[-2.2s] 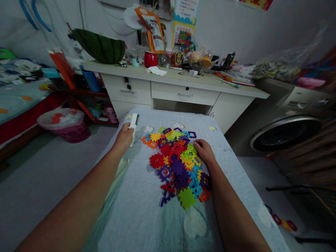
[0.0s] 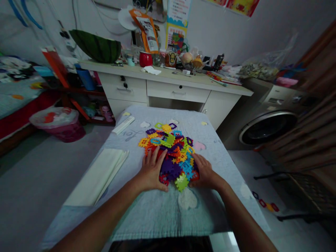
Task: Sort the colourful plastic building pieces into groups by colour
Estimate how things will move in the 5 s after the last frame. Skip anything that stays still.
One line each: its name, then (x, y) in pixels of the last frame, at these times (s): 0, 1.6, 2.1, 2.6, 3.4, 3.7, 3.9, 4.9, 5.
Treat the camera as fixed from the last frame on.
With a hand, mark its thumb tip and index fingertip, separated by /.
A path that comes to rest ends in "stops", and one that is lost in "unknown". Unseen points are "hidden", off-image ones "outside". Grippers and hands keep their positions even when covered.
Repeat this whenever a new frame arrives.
pile of colourful building pieces: (171, 153) (166, 145) (168, 147) (170, 149) (169, 148) (169, 146) (170, 142) (167, 142) (167, 141)
left hand: (166, 190)/(166, 150) (155, 141)/(148, 133) (169, 142)/(164, 130) (167, 145)/(165, 127) (162, 166)/(167, 147) (171, 162)/(171, 143) (174, 149)/(169, 133) (164, 135)/(158, 122) (166, 136)/(161, 122)
right hand: (191, 185)/(192, 154) (179, 133)/(184, 130) (173, 139)/(173, 132) (177, 137)/(175, 134) (179, 165)/(180, 147) (181, 156)/(181, 144) (179, 145)/(180, 135) unknown

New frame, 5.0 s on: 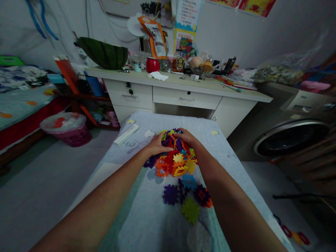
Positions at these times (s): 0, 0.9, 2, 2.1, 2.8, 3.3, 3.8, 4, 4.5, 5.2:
pile of colourful building pieces: (173, 154) (180, 172) (176, 164) (176, 164) (175, 162) (175, 156) stops
orange square piece: hidden hidden hidden hidden hidden hidden (203, 200) (203, 200) (205, 198) (196, 172)
left hand: (172, 150)/(166, 132) (171, 182)/(173, 153) (174, 170)/(167, 152) (169, 168)/(163, 153) (183, 218)/(175, 171) (175, 185)/(171, 159) (177, 182)/(169, 156) (162, 153)/(156, 144) (162, 150)/(160, 145) (160, 148)/(159, 143)
right hand: (174, 134)/(175, 130) (189, 163)/(184, 152) (177, 154)/(179, 142) (184, 156)/(184, 143) (191, 217)/(191, 178) (189, 190)/(187, 174) (191, 176)/(193, 165) (191, 175)/(190, 167) (201, 197)/(201, 179) (192, 174)/(193, 163)

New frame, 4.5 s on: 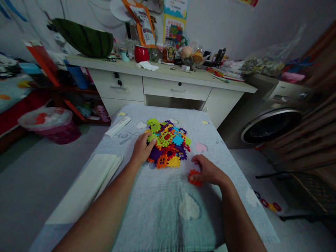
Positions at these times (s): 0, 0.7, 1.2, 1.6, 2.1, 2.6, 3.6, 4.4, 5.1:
pile of colourful building pieces: (167, 142) (167, 142) (167, 142) (167, 142) (167, 142) (167, 142) (167, 142) (167, 142) (162, 150)
orange square piece: (195, 178) (186, 156) (191, 155) (198, 128) (197, 122) stops
purple square frame piece: hidden hidden hidden hidden hidden hidden (180, 120) (172, 117) (172, 117)
left hand: (155, 139)/(153, 135) (152, 137)/(151, 133) (153, 137)/(151, 133) (155, 138)/(152, 134) (154, 138)/(152, 133) (154, 138)/(152, 133) (154, 138)/(152, 134) (154, 139)/(151, 132) (149, 134)/(146, 129)
right hand: (191, 177)/(192, 163) (183, 159)/(184, 149) (190, 162)/(190, 152) (194, 130)/(198, 129) (199, 126)/(200, 123) (195, 126)/(196, 123) (184, 121)/(184, 119) (170, 124)/(167, 122) (167, 130)/(163, 130)

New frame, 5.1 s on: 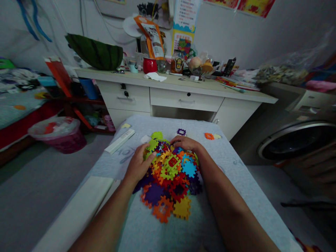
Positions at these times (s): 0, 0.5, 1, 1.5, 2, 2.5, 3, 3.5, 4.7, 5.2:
solid purple square piece: hidden hidden hidden (173, 150) (171, 153) (185, 137) (186, 134) hidden (187, 135) (187, 135)
solid yellow square piece: hidden hidden hidden hidden hidden hidden hidden hidden (210, 146) (217, 152)
right hand: (174, 146)/(170, 146) (158, 137)/(157, 133) (160, 146)/(158, 147) (179, 148)/(176, 146) (177, 154)/(171, 146) (188, 135)/(191, 135) (191, 137)/(190, 134) (179, 141)/(177, 140) (214, 143)/(213, 142) (214, 156)/(216, 149)

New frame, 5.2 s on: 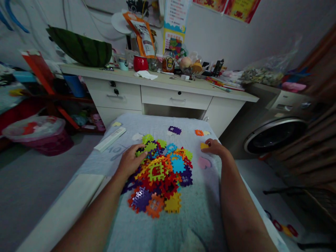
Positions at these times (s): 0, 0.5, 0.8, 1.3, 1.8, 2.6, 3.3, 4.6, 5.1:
yellow square frame piece: (180, 153) (180, 153) (180, 152) (204, 140) (205, 146) stops
right hand: (203, 151)/(205, 144) (195, 148)/(194, 143) (184, 153)/(184, 151) (207, 139)/(207, 138) (210, 149)/(210, 145) (208, 149)/(207, 144) (189, 157)/(187, 153) (204, 162)/(203, 158) (194, 159)/(194, 151)

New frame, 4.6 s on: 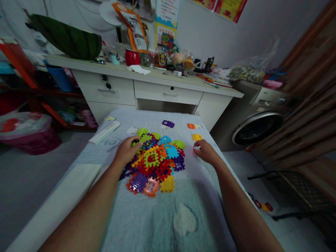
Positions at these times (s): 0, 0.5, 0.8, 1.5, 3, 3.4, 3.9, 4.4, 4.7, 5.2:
red triangle piece: hidden hidden (196, 152) (199, 153) (203, 153) stops
lime green square piece: (180, 145) (186, 145) (205, 158) (210, 169) stops
light blue square piece: (172, 152) (172, 152) (172, 152) (172, 152) (172, 152) (174, 152) (214, 182) (216, 189) stops
left hand: (142, 143)/(140, 139) (141, 143)/(141, 139) (140, 141)/(140, 139) (141, 142)/(140, 139) (146, 146)/(141, 138) (140, 160)/(134, 148) (143, 165)/(138, 154) stops
right hand: (195, 151)/(194, 147) (186, 149)/(186, 142) (208, 164)/(203, 153) (200, 156)/(200, 152) (180, 161)/(181, 150) (175, 159)/(176, 149) (218, 189)/(216, 176) (214, 194)/(215, 181) (218, 198)/(216, 185) (209, 173)/(208, 161)

